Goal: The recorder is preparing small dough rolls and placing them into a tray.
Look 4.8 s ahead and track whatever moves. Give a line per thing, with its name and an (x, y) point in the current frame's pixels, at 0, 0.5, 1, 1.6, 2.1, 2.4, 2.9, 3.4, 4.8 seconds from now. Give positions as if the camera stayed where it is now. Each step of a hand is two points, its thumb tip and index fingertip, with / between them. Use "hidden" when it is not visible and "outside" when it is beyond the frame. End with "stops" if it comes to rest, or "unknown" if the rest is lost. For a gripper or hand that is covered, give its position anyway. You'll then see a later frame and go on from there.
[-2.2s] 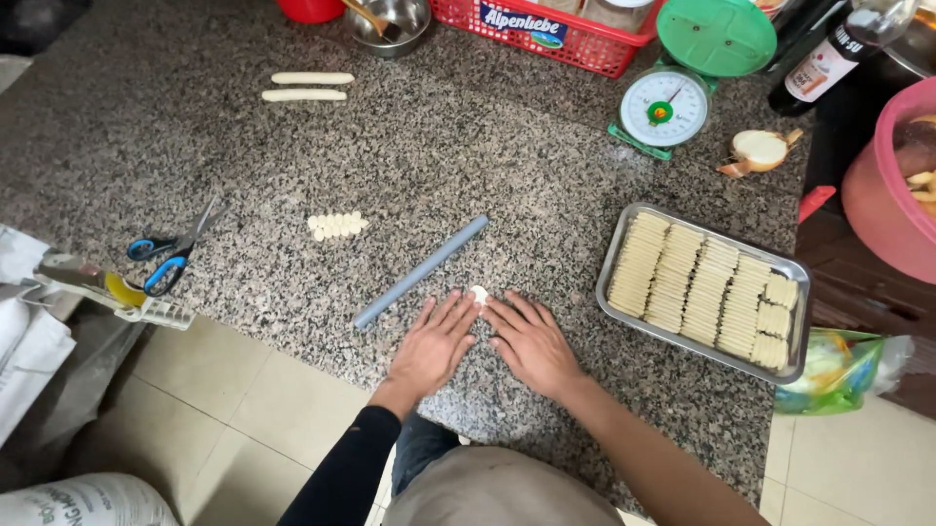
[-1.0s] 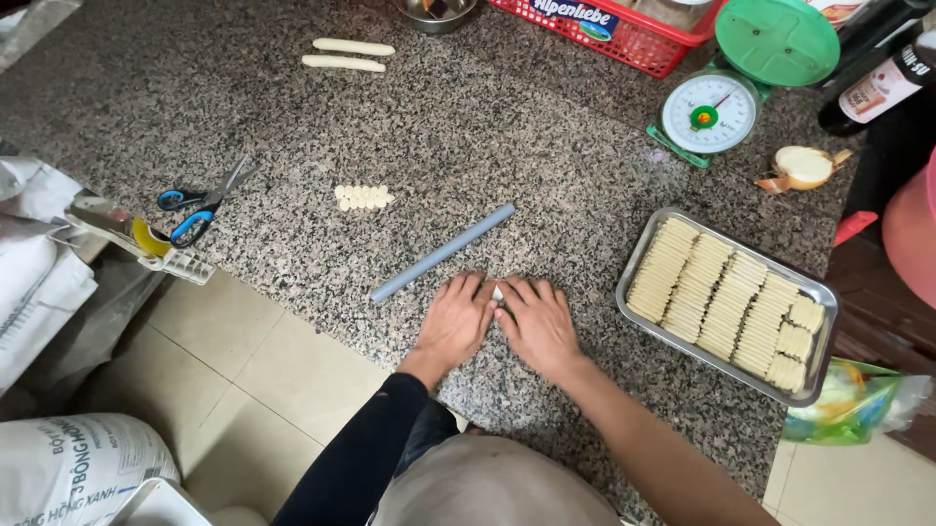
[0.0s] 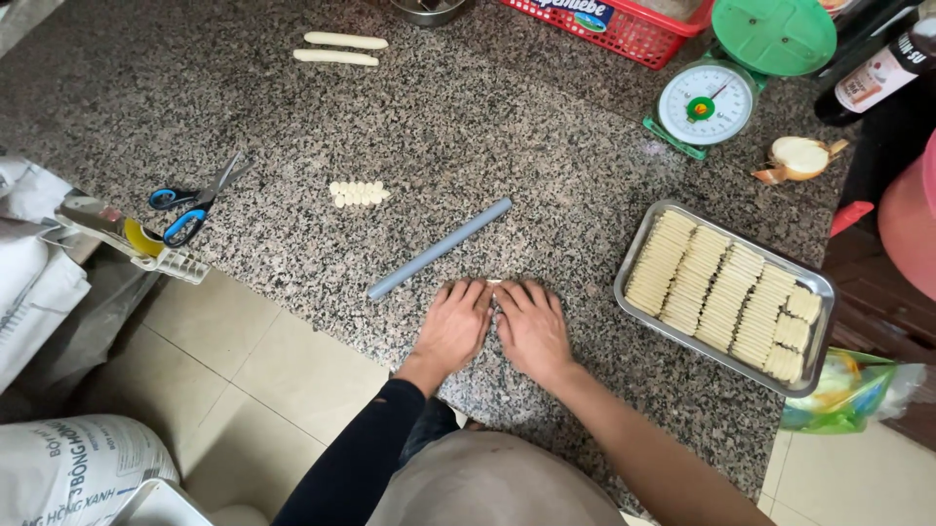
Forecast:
small pale dough piece: (493, 283) (491, 286) (493, 288) (492, 289) (496, 293) (493, 295) (498, 301) (497, 300) (506, 300)
left hand: (488, 312)/(486, 286) (486, 318)/(483, 290) (489, 321)/(485, 291) (487, 325)/(483, 291) (492, 331)/(486, 297) (488, 321)/(486, 293) (484, 313)/(487, 291) (487, 305)/(487, 292) (508, 333)/(501, 294)
right hand: (502, 318)/(501, 287) (501, 321)/(498, 290) (498, 323)/(497, 292) (496, 324)/(498, 292) (496, 330)/(500, 296) (500, 321)/(503, 293) (504, 310)/(508, 294) (509, 301)/(511, 291) (511, 338)/(514, 300)

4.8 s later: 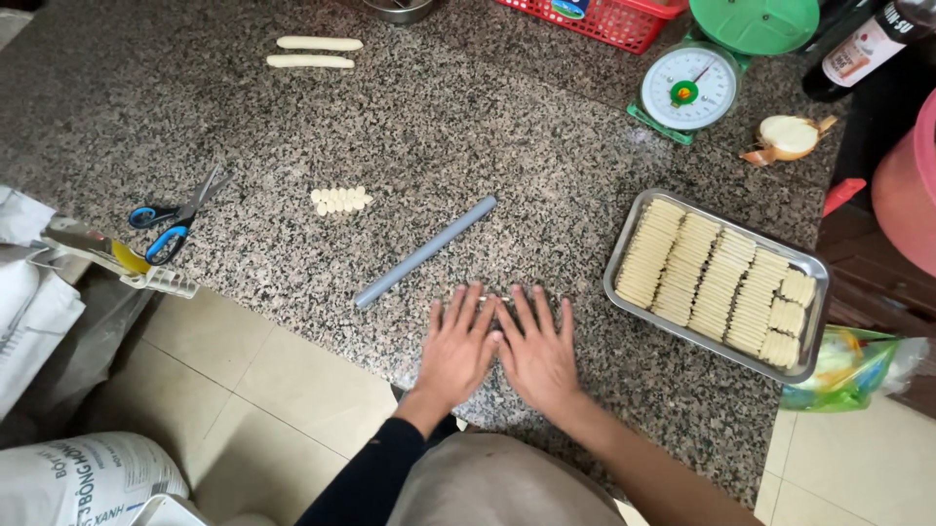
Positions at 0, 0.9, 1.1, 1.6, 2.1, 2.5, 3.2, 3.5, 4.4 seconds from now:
right hand: (501, 338)/(503, 298) (511, 333)/(513, 294) (500, 337)/(503, 296) (510, 332)/(512, 293) (508, 339)/(513, 298) (511, 324)/(511, 287) (515, 329)/(516, 290) stops

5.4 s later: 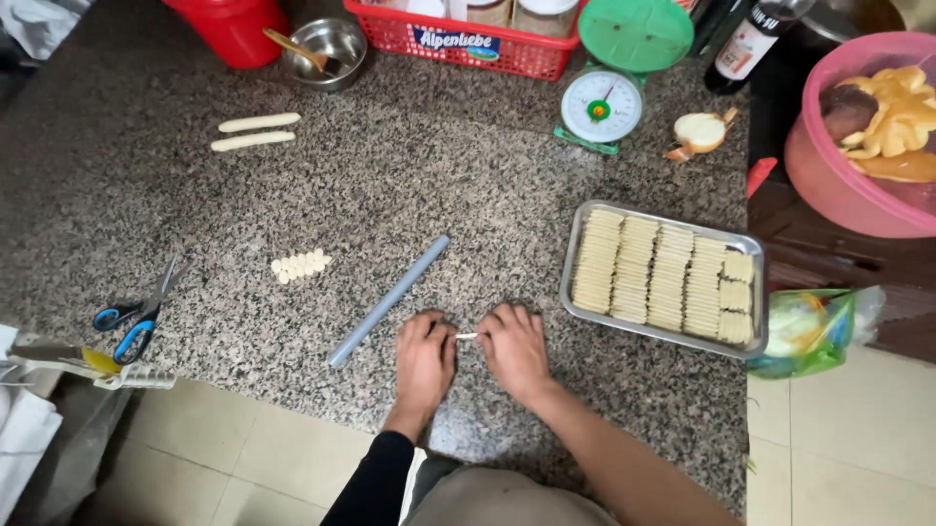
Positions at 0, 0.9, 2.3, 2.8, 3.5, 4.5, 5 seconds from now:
small pale dough piece: (467, 336) (684, 264) hidden hidden hidden hidden hidden
small pale dough piece: hidden hidden hidden hidden hidden (250, 298) (320, 300)
left hand: (452, 339)/(451, 333) (661, 267)/(664, 263) (662, 266)/(671, 246) (605, 304)/(607, 281) (249, 325)/(247, 302) (205, 303)/(208, 278) (279, 301)/(282, 276)
right hand: (480, 338)/(480, 332) (700, 274)/(707, 269) (710, 266)/(709, 254) (647, 286)/(648, 270) (309, 314)/(304, 289) (257, 305)/(240, 279) (289, 296)/(288, 281)

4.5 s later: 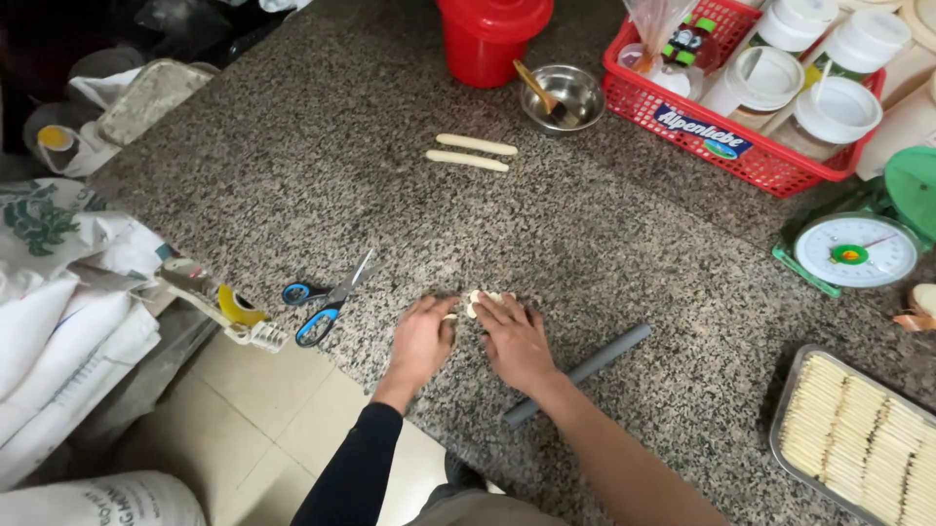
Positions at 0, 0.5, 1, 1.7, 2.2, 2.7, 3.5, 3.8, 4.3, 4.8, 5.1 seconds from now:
grey-blue rolling pin: (578, 374) (578, 374) (578, 374) (578, 374) (578, 374) (620, 398) (640, 399) (643, 396) (655, 393) (660, 404) (665, 412)
small pale dough piece: (450, 316) (517, 341) (628, 391) (636, 408) (643, 406) stops
left hand: (446, 323)/(453, 298) (515, 344)/(520, 318) (645, 405)/(648, 382) (653, 417)/(653, 393) (657, 449)/(659, 408) (604, 421)/(613, 392) (647, 384)/(641, 347) (653, 370)/(651, 334) (645, 403)/(637, 374) (648, 376)/(637, 342) (647, 398)/(640, 359)
right hand: (489, 339)/(477, 306) (531, 344)/(526, 325) (647, 406)/(646, 384) (672, 455)/(670, 421) (677, 460)/(676, 418) (692, 431)/(701, 389) (685, 384)/(684, 353) (677, 369)/(683, 336) (693, 412)/(694, 395) (698, 389)/(704, 362) (701, 405)/(701, 376)

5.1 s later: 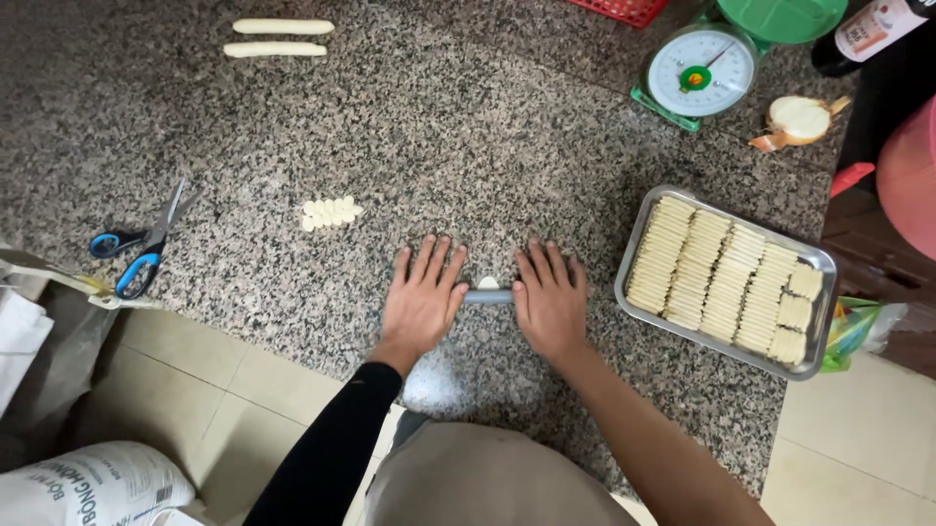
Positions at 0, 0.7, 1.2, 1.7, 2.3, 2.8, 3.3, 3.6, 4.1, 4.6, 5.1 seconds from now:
grey-blue rolling pin: (486, 297) (420, 271) stops
small pale dough piece: (488, 286) (482, 296) (484, 298) (486, 296) (485, 298) (485, 306) (483, 309) (482, 299) (483, 302) stops
left hand: (465, 287)/(459, 249) (396, 298)/(407, 259) (472, 319)/(475, 291) (475, 320)/(474, 285) (476, 323)/(473, 291) (477, 333)/(473, 298) (477, 340)/(471, 303) (475, 348)/(471, 309) stops
right hand: (519, 283)/(521, 253) (491, 337)/(488, 310) (499, 337)/(494, 310) (495, 318)/(493, 295) (488, 325)/(488, 294) (485, 336)/(488, 302) (486, 343)/(487, 307) (485, 350)/(486, 313) stops

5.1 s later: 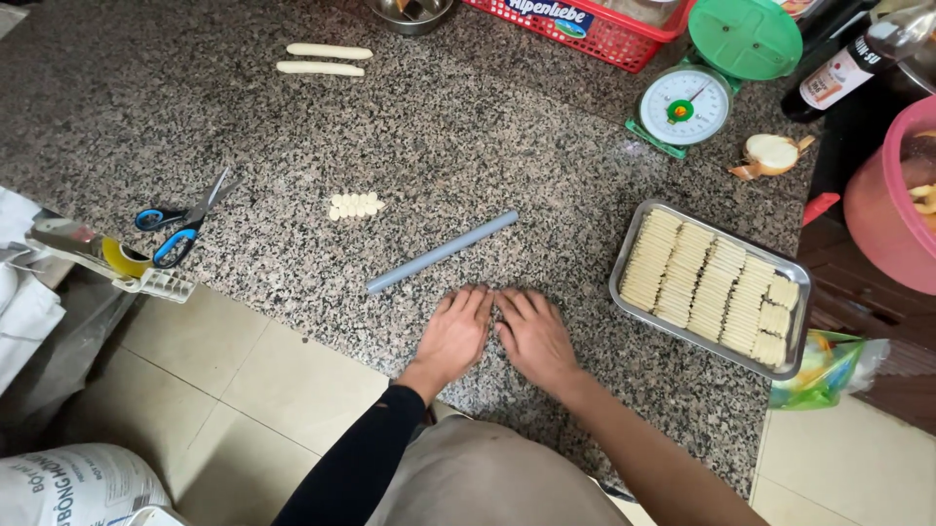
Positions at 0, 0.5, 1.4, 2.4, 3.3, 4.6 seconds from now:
small pale dough piece: (494, 294) (496, 300) hidden (507, 316) (508, 300) (513, 287)
left hand: (484, 326)/(485, 290) (484, 307)/(487, 289) (513, 315)/(507, 280) (511, 316)/(503, 281) (504, 332)/(501, 296) (502, 308)/(501, 274)
right hand: (499, 326)/(502, 294) (505, 308)/(506, 293) (515, 317)/(517, 282) (507, 322)/(511, 286) (516, 339)/(520, 302) (519, 316)/(527, 279)

